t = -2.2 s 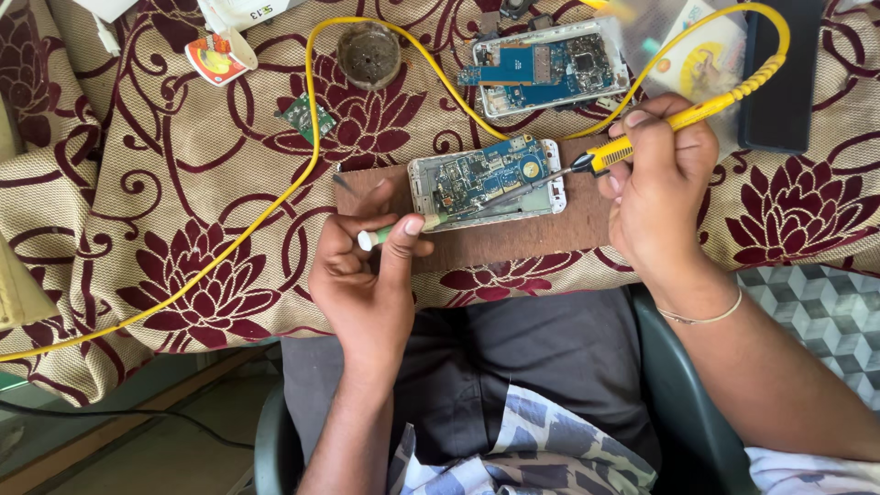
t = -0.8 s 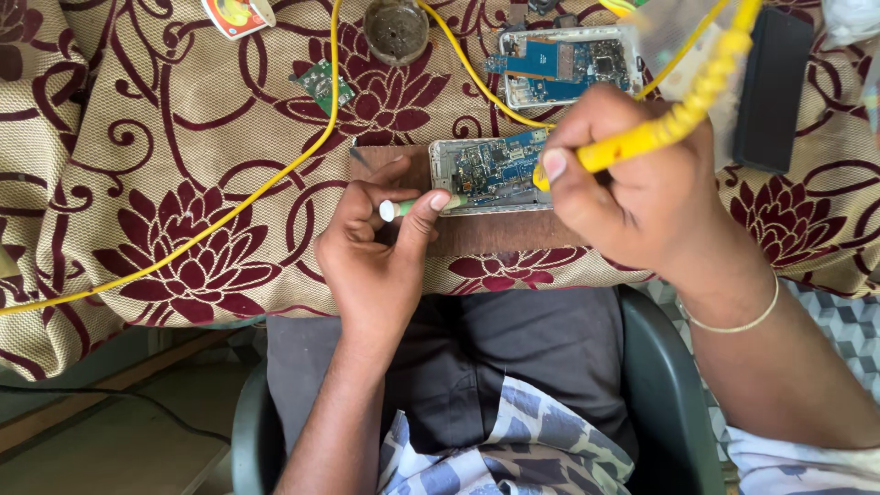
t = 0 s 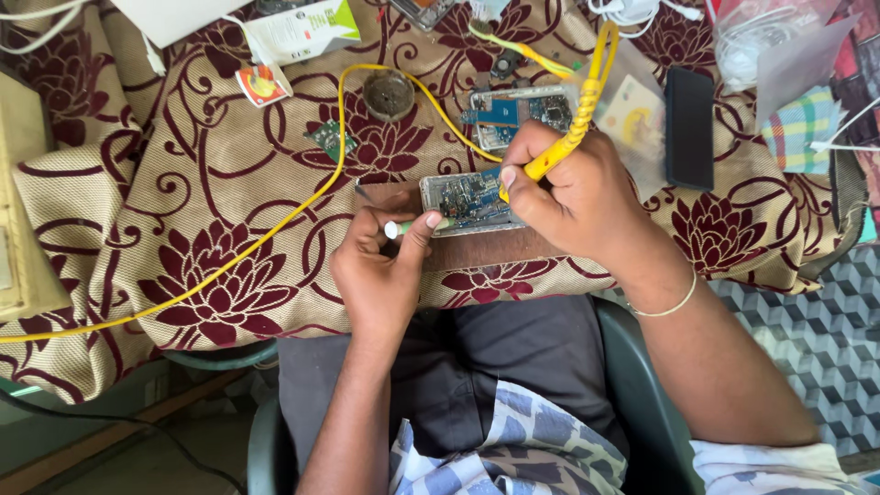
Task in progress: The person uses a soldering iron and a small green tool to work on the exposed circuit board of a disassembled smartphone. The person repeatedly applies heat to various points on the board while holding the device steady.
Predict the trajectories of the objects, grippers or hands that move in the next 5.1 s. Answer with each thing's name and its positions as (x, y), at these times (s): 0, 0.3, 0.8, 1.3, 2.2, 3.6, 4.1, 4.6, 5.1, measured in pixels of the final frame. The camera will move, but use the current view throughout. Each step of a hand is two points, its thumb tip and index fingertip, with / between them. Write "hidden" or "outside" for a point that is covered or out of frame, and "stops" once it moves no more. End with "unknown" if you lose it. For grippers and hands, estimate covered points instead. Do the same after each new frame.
yellow soldering iron: (539, 166) (549, 161) (607, 155) (597, 161) (592, 156) (603, 154) (597, 158) (609, 164) (602, 171)
small green screwdriver tool: (429, 224) (430, 224) (431, 225) (429, 222) (440, 225) (469, 236) (477, 217) (471, 241) (462, 242)
left hand: (433, 216)/(412, 214) (434, 217)/(414, 212) (435, 215)/(415, 219) (432, 214)/(414, 215) (449, 225)/(410, 235) (467, 247)/(452, 237) (461, 237)/(456, 228) (470, 260)/(447, 261) (459, 261)/(439, 260)
right hand: (506, 175)/(523, 179) (515, 165)/(525, 174) (617, 123)/(618, 128) (608, 136)/(606, 146) (603, 132)/(602, 139) (604, 133)/(604, 144) (607, 134)/(605, 143) (613, 139)/(613, 151) (608, 146)/(605, 157)

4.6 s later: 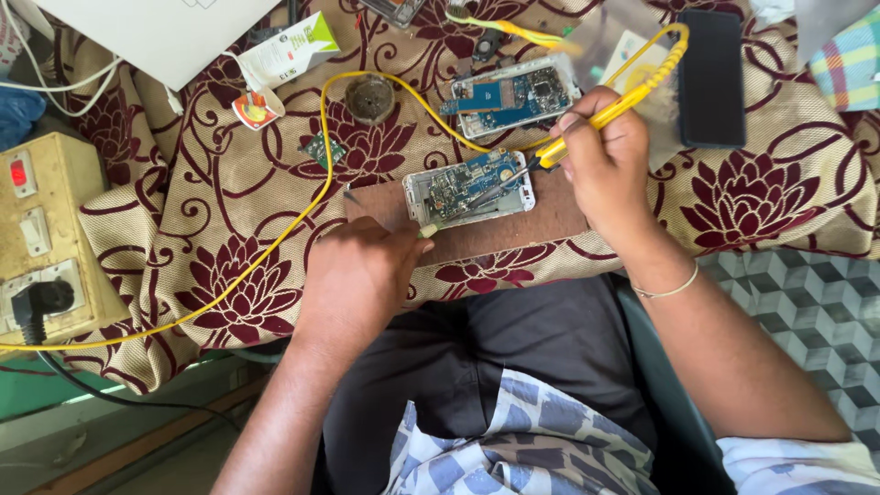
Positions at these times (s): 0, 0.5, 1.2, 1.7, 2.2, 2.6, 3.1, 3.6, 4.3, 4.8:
yellow soldering iron: (567, 143) (551, 150) (528, 155) (515, 150) (530, 138) (543, 147) (541, 139) (552, 133) (586, 122) (591, 111)
small green screwdriver tool: (428, 231) (420, 233) (418, 234) (418, 236) (416, 238) (412, 241) (415, 240) (417, 239) (412, 238) (401, 236)
left hand: (427, 249)/(406, 251) (418, 250)/(400, 251) (417, 250)/(405, 241) (413, 253)/(401, 242) (415, 256)/(399, 242) (409, 259)/(395, 246) (412, 258)/(398, 240) (413, 258)/(399, 239) (407, 255)/(390, 236) (396, 251)/(381, 235)
right hand: (568, 117)/(568, 129) (553, 125)/(551, 136) (516, 141)/(522, 151) (493, 148)/(502, 159) (511, 141)/(511, 145) (534, 135)/(533, 147) (533, 122)/(534, 134) (553, 111)/(553, 115) (598, 98)/(597, 101) (609, 84)/(605, 95)

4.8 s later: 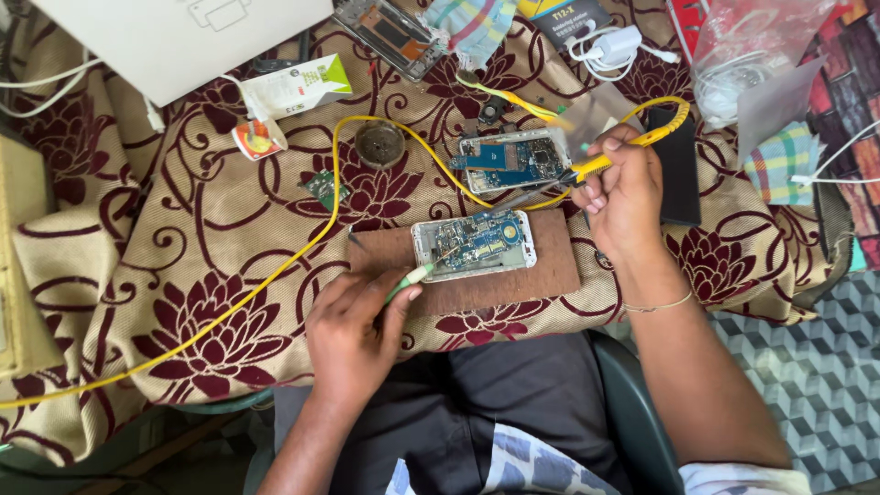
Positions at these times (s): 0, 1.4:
yellow soldering iron: (594, 165) (606, 199)
right hand: (613, 144)/(608, 152) (637, 176)/(619, 187)

